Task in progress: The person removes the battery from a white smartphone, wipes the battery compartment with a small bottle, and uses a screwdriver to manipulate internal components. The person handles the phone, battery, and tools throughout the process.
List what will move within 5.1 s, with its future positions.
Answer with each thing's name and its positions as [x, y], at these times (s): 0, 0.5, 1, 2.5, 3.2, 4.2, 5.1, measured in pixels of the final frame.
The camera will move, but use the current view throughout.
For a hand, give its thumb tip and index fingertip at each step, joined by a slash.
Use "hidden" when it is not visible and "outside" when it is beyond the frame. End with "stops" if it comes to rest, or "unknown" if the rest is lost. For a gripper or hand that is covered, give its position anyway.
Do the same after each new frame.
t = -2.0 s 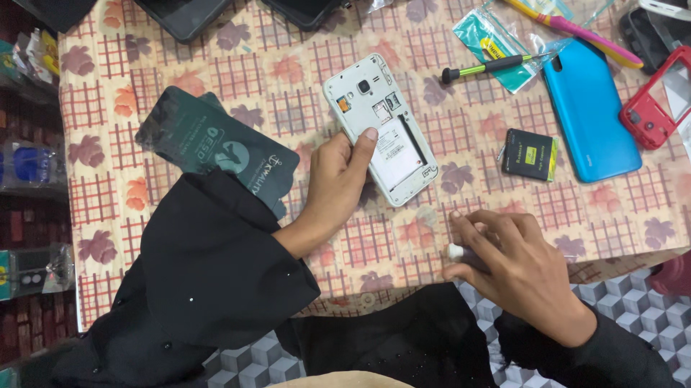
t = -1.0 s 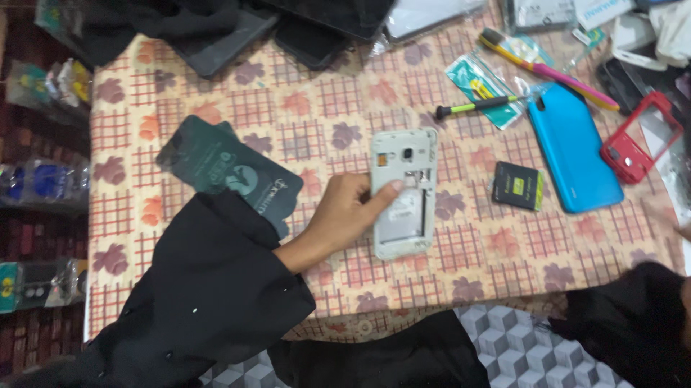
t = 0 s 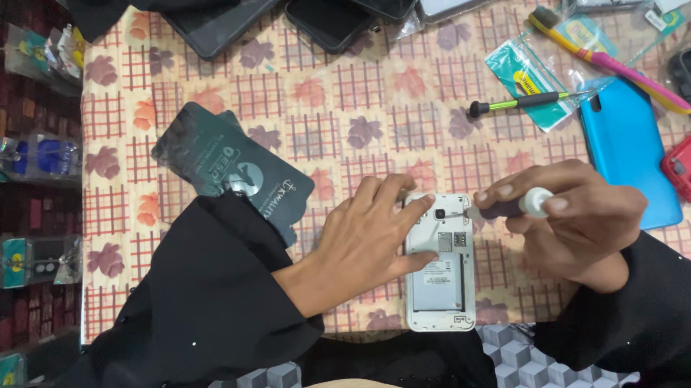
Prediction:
purple and white screwdriver: [503, 208] [509, 220] [499, 219] hidden hidden [600, 168] [600, 168]
green and black screwdriver: [514, 103] [514, 103] [514, 103] [516, 110] [575, 106] [512, 183] [509, 178]
right hand: [518, 204]/[560, 190] [515, 222]/[542, 207] [500, 229]/[528, 217] [598, 141]/[550, 117] [570, 107]/[574, 89] [505, 188]/[560, 167] [480, 189]/[555, 160]

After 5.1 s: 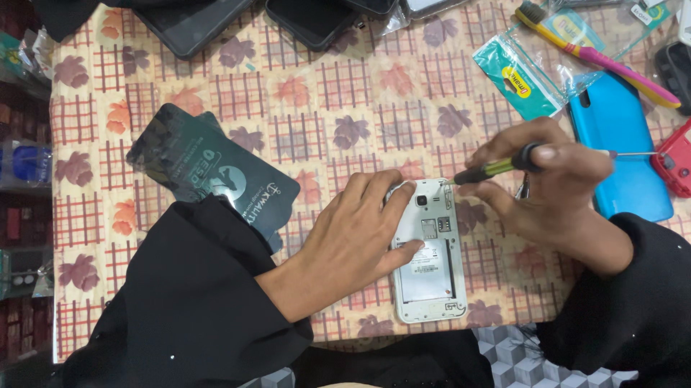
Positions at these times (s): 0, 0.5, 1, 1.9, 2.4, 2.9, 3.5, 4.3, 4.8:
white smartphone with exposed back: [426, 250] [426, 251] [428, 250] [401, 189] stops
green and black screwdriver: [492, 169] [491, 179] [498, 176] [500, 246] [486, 242] [481, 244] [486, 240] [482, 243] [491, 246]
left hand: [415, 251]/[406, 186] [415, 249]/[408, 174] [418, 249]/[412, 176] [410, 243]/[378, 140] [409, 245]/[378, 140] [409, 245]/[377, 138] [410, 244]/[376, 138] [406, 244]/[376, 140] [409, 245]/[394, 163]
right hand: [464, 182]/[535, 149] [467, 189]/[509, 153] [472, 186]/[521, 150] [556, 242]/[487, 249] [471, 258]/[509, 235] [471, 258]/[497, 246] [472, 261]/[502, 238] [484, 259]/[524, 233] [484, 256]/[500, 234]

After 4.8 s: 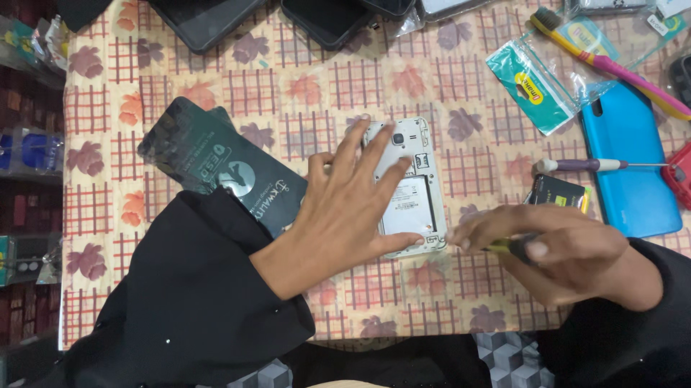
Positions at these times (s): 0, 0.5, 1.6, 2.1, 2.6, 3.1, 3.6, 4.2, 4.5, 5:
white smartphone with exposed back: [406, 188] [400, 190] [393, 189] [389, 196] [382, 198] [401, 193] [401, 193] [405, 189] stops
green and black screwdriver: [496, 247] [485, 247] [542, 223] [639, 193] [689, 163] [503, 247] [488, 246] [481, 268] stops
left hand: [413, 244]/[401, 162] [422, 258]/[414, 242] [417, 246]/[419, 239] [422, 262]/[408, 257] [416, 247]/[423, 230] [329, 172]/[323, 152] [326, 165]/[322, 158] [377, 189]/[369, 168] [373, 188]/[374, 180] [372, 186]/[376, 183]
right hand: [489, 257]/[506, 233] [469, 263]/[508, 241] [509, 246]/[498, 221] [558, 200]/outside [611, 165]/[667, 147] [497, 270]/[579, 229] [520, 245]/[469, 250] [459, 290]/[497, 273] [467, 276]/[512, 266] [453, 280]/[498, 262]

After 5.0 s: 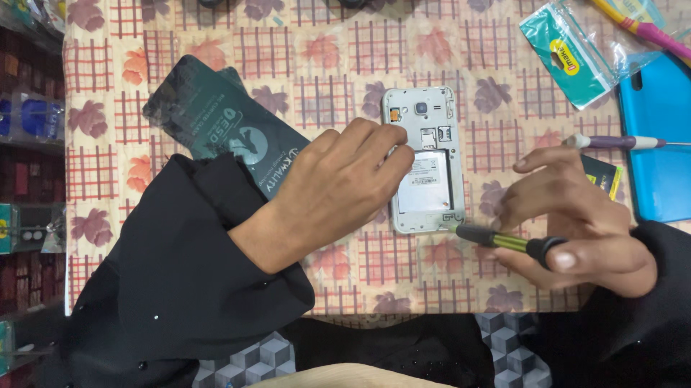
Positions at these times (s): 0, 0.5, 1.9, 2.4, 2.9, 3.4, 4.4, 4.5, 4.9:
green and black screwdriver: [503, 240] [502, 235] [502, 223] [503, 236] [609, 220] [597, 209] [529, 182] [523, 182] [521, 191]
left hand: [388, 154]/[393, 151] [391, 159]/[394, 156] [430, 233]/[438, 213] [427, 235]/[430, 216] [426, 230]/[427, 210] [416, 219]/[424, 196] [418, 233]/[435, 204] [418, 228]/[432, 200] [342, 115]/[342, 100]
right hand: [470, 257]/[530, 239] [488, 266]/[550, 233] [491, 230]/[537, 211] [482, 261]/[520, 228] [536, 212]/[631, 198] [520, 192]/outside [486, 197]/[575, 155] [481, 196]/[559, 154] [483, 206]/[564, 166]

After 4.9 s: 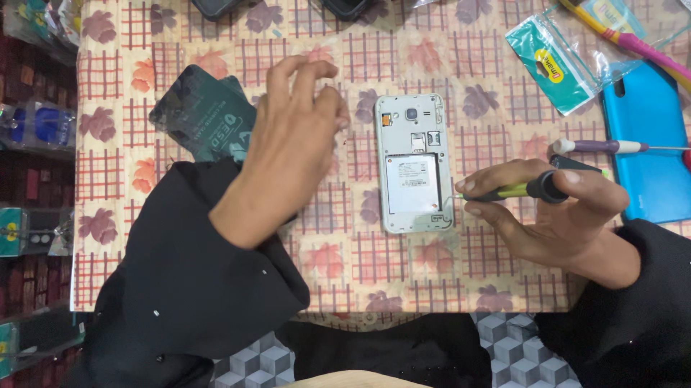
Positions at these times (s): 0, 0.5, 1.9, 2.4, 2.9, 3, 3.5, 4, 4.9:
green and black screwdriver: [506, 192] [524, 199] [488, 253] [485, 245] [484, 243] [482, 243] [484, 241] [483, 249] [475, 247]
left hand: [337, 122]/[337, 108] [342, 130]/[342, 120] [415, 220]/[431, 217] stops
right hand: [473, 208]/[542, 166] [493, 219]/[582, 193] [532, 264]/[472, 232] [485, 280]/[532, 244] [470, 258]/[519, 240] [474, 272]/[532, 232] [487, 252]/[541, 227] [480, 268]/[508, 254] [474, 287]/[507, 254]

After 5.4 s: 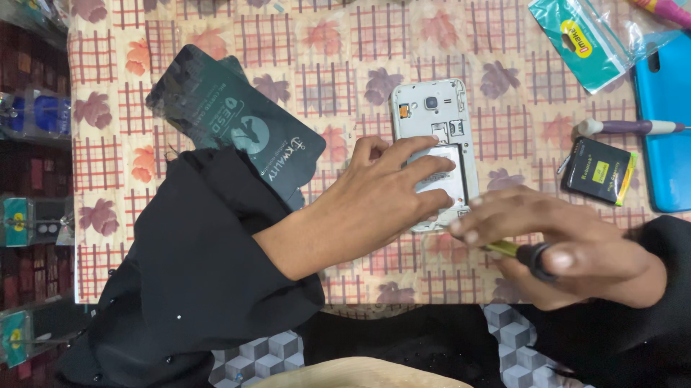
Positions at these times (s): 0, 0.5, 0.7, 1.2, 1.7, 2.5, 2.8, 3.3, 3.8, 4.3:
white smartphone with exposed back: [434, 155] [435, 155] [436, 155] [438, 157] [435, 157] [436, 158] [436, 164] [436, 169] [439, 173] [443, 174]
green and black screwdriver: [499, 247] [581, 242] [593, 227] [584, 195] [541, 226] [504, 248] [503, 253] [493, 273] [484, 278] [481, 262]
left hand: [420, 211]/[440, 204] [433, 226]/[426, 219] [443, 231]/[436, 214] [430, 226]/[436, 205] [336, 128]/[332, 112] [421, 211]/[435, 192] [419, 211]/[434, 209] [417, 219]/[443, 223] stops
right hand: [485, 266]/[534, 249] [536, 242]/[560, 245] [555, 223]/[569, 225] [553, 199]/[677, 198] [514, 249]/[550, 214] [525, 269]/[493, 246] [501, 280]/[500, 247] [544, 301]/[490, 267] [541, 307]/[485, 266] [461, 299]/[531, 263]

